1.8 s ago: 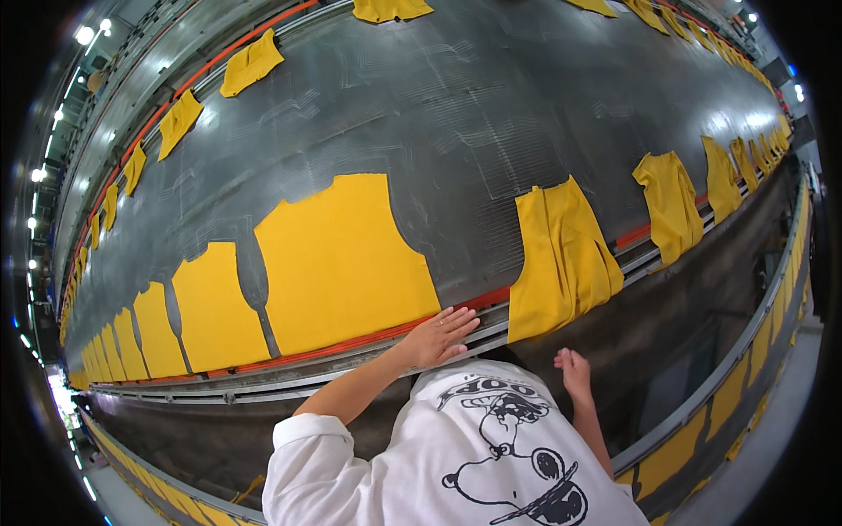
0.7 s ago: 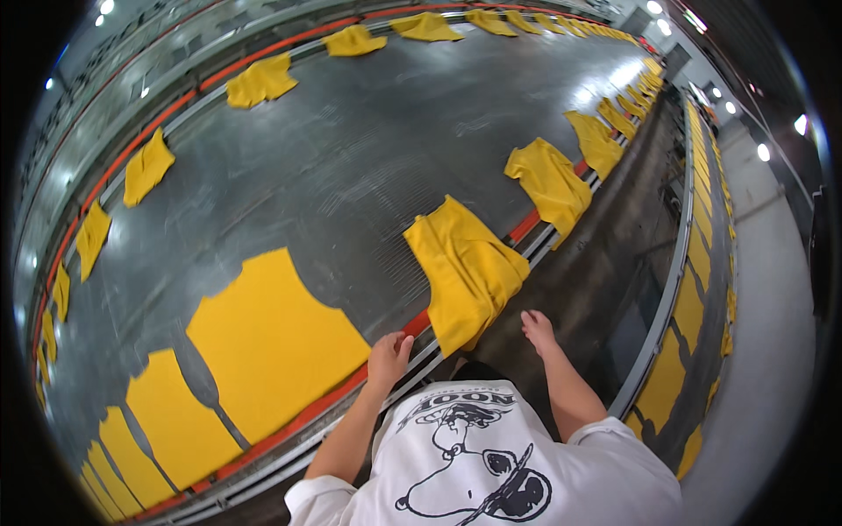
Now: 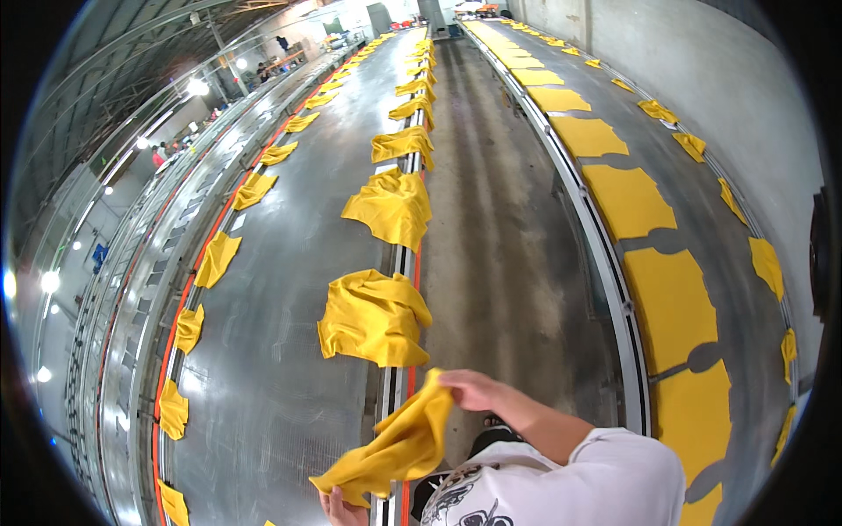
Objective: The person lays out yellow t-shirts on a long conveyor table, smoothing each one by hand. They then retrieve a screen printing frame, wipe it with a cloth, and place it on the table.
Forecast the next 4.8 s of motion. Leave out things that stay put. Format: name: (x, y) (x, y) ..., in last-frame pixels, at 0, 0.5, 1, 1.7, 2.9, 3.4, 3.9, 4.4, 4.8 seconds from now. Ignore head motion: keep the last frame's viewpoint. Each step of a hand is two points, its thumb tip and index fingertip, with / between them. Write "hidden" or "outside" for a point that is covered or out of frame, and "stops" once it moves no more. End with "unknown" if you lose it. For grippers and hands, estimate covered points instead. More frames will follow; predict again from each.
yellow t-shirt panel: (395, 444) (535, 282) (540, 394) (440, 381) (339, 497) (341, 468) (310, 465) (296, 463) (312, 464)
left hand: (336, 485)/(337, 475) (452, 293)/(458, 287) (487, 366)/(488, 367) (358, 448)/(373, 432) outside (328, 524)/(342, 523) (303, 518)/(309, 517) (274, 509)/(281, 507) (292, 510)/(300, 509)
right hand: (438, 383)/(428, 386) (638, 252)/(626, 250) (604, 342)/(592, 349) (533, 302)/(511, 313) (319, 431)/(326, 430) (323, 400)/(329, 402) (300, 399)/(306, 402) (281, 401)/(288, 404) (298, 405)/(305, 407)

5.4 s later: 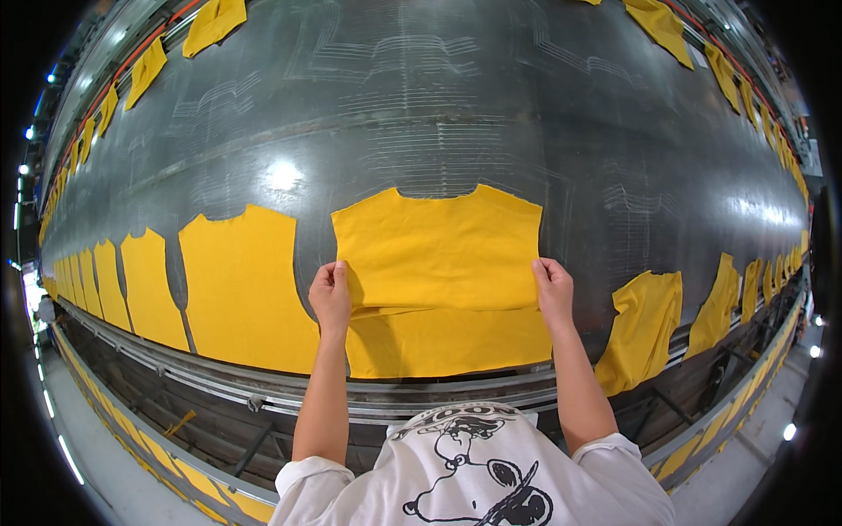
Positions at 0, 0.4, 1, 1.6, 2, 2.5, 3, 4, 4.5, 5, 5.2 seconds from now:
yellow t-shirt panel: (441, 284) (440, 285) (441, 281) (442, 283) (440, 283) (447, 284) (448, 279) (444, 282) (442, 270) (450, 328) (453, 334)
left hand: (338, 262)/(342, 270) (337, 263)/(339, 270) (417, 288)/(410, 252) (428, 233)/(388, 198) (470, 255)/(455, 210) (466, 264)/(458, 215) (505, 219)/(496, 184) (388, 222)/(364, 192) (364, 344)/(353, 342) (282, 344)/(278, 323) (260, 349)/(265, 336)
right hand: (536, 261)/(533, 263) (532, 262)/(530, 265) (548, 258)/(546, 258) (551, 269)/(548, 266) (550, 269)/(547, 267) (554, 276)/(551, 273) (499, 275)/(507, 249) (486, 218)/(502, 184) (536, 331)/(540, 333) (619, 342)/(615, 325) (636, 345)/(623, 332)

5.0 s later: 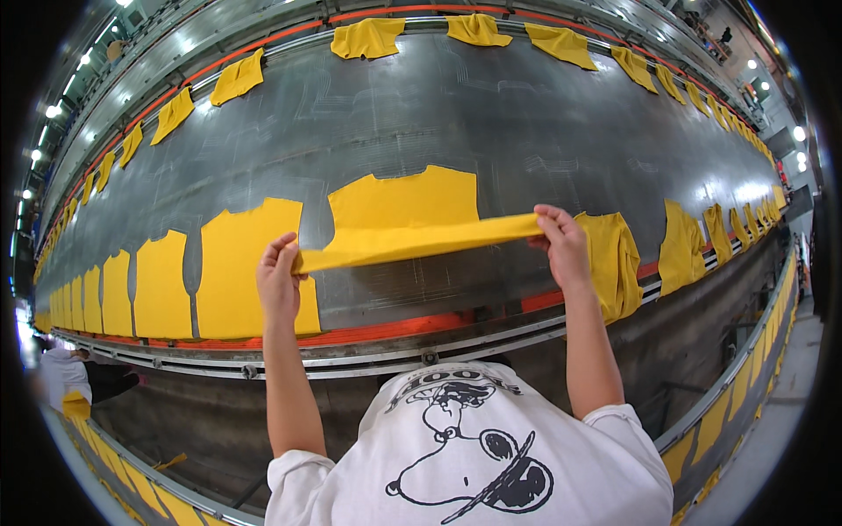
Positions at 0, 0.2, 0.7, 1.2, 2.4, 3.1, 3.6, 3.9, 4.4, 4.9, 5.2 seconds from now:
yellow t-shirt panel: (410, 226) (410, 218) (415, 264) (414, 259) (418, 248) (423, 238) (402, 252) (405, 249) (400, 248) (409, 244) (413, 245)
left hand: (292, 244)/(290, 233) (277, 235)/(281, 231) (327, 350)/(331, 350) (353, 293)/(338, 271) (468, 278)/(465, 248) (466, 279)/(469, 251) (477, 331)/(480, 317) (403, 326)/(388, 341) (361, 316)/(361, 320) (331, 300)/(320, 303) (338, 300)/(331, 302)
right hand: (543, 216)/(536, 209) (549, 201)/(538, 202) (524, 315)/(520, 321) (505, 286)/(509, 285) (495, 290)/(499, 293) (478, 310)/(484, 307) (473, 311)/(470, 310) (476, 314)/(479, 307) (422, 278)/(413, 248) (390, 259)/(383, 226) (382, 325)/(364, 299)

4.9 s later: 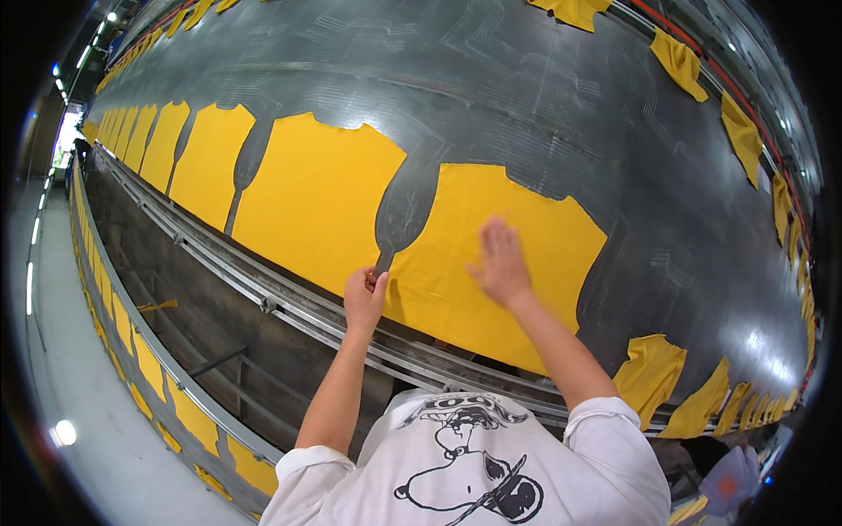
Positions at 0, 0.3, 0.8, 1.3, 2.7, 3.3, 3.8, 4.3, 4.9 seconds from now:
left hand: (386, 276)/(373, 270) (394, 277)/(385, 274) (387, 267)/(381, 263) (498, 346)/(496, 328) (681, 492)/(681, 487) (724, 443)/(723, 439) (746, 452)/(746, 448) (755, 433)/(754, 430) (762, 443)/(761, 440)
right hand: (469, 266)/(482, 227) (424, 329)/(420, 291) (390, 316)/(397, 282) (488, 364)/(502, 349) (634, 494)/(630, 490) (708, 469)/(705, 468) (693, 466)/(688, 467) (737, 463)/(736, 461) (733, 448)/(731, 448)

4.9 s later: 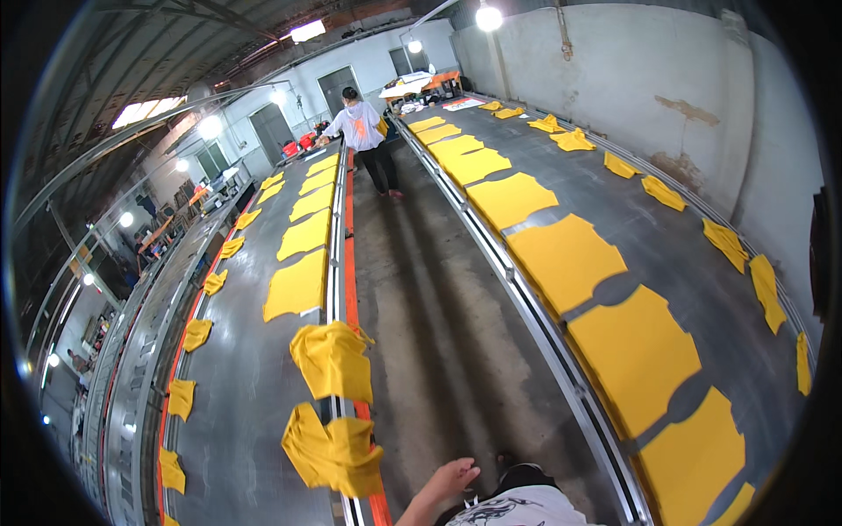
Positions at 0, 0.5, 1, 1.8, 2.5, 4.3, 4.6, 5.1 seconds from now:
left hand: (475, 471)/(468, 463) (405, 332)/(403, 337) (395, 224)/(394, 230) (370, 163)/(372, 167) (367, 154)/(367, 157) (353, 119)/(354, 121) (361, 115)/(362, 117) (387, 105)/(388, 108)
right hand: (568, 523)/(571, 525) (490, 280)/(490, 291) (470, 290)/(475, 297) (422, 207)/(425, 209) (398, 124)/(405, 122) (375, 137)/(377, 139) (374, 121)/(374, 123) (392, 112)/(392, 114)

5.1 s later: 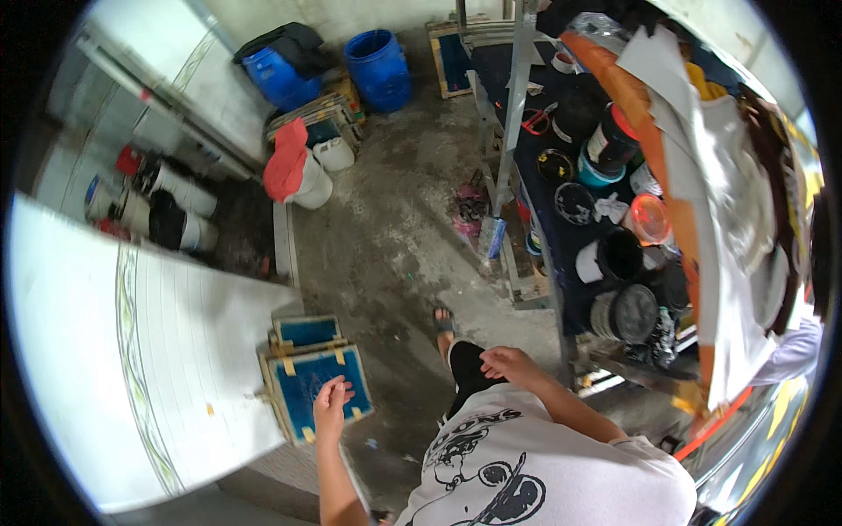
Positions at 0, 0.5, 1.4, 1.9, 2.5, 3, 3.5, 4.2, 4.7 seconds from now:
left hand: (338, 386)/(343, 383) (332, 297)/(339, 303) (414, 43)/(414, 47) (468, 37)/(459, 41) (574, 33)/(568, 36) (609, 39)/(602, 41) (665, 46)/(661, 46) (685, 62)/(679, 60) (706, 75)/(701, 76)
right hand: (485, 357)/(482, 361) (373, 145)/(376, 151) (433, 29)/(438, 36) (479, 12)/(480, 19) (598, 21)/(594, 24) (674, 40)/(671, 43) (689, 70)/(686, 71) (690, 66)/(687, 68) (692, 60)/(690, 63)

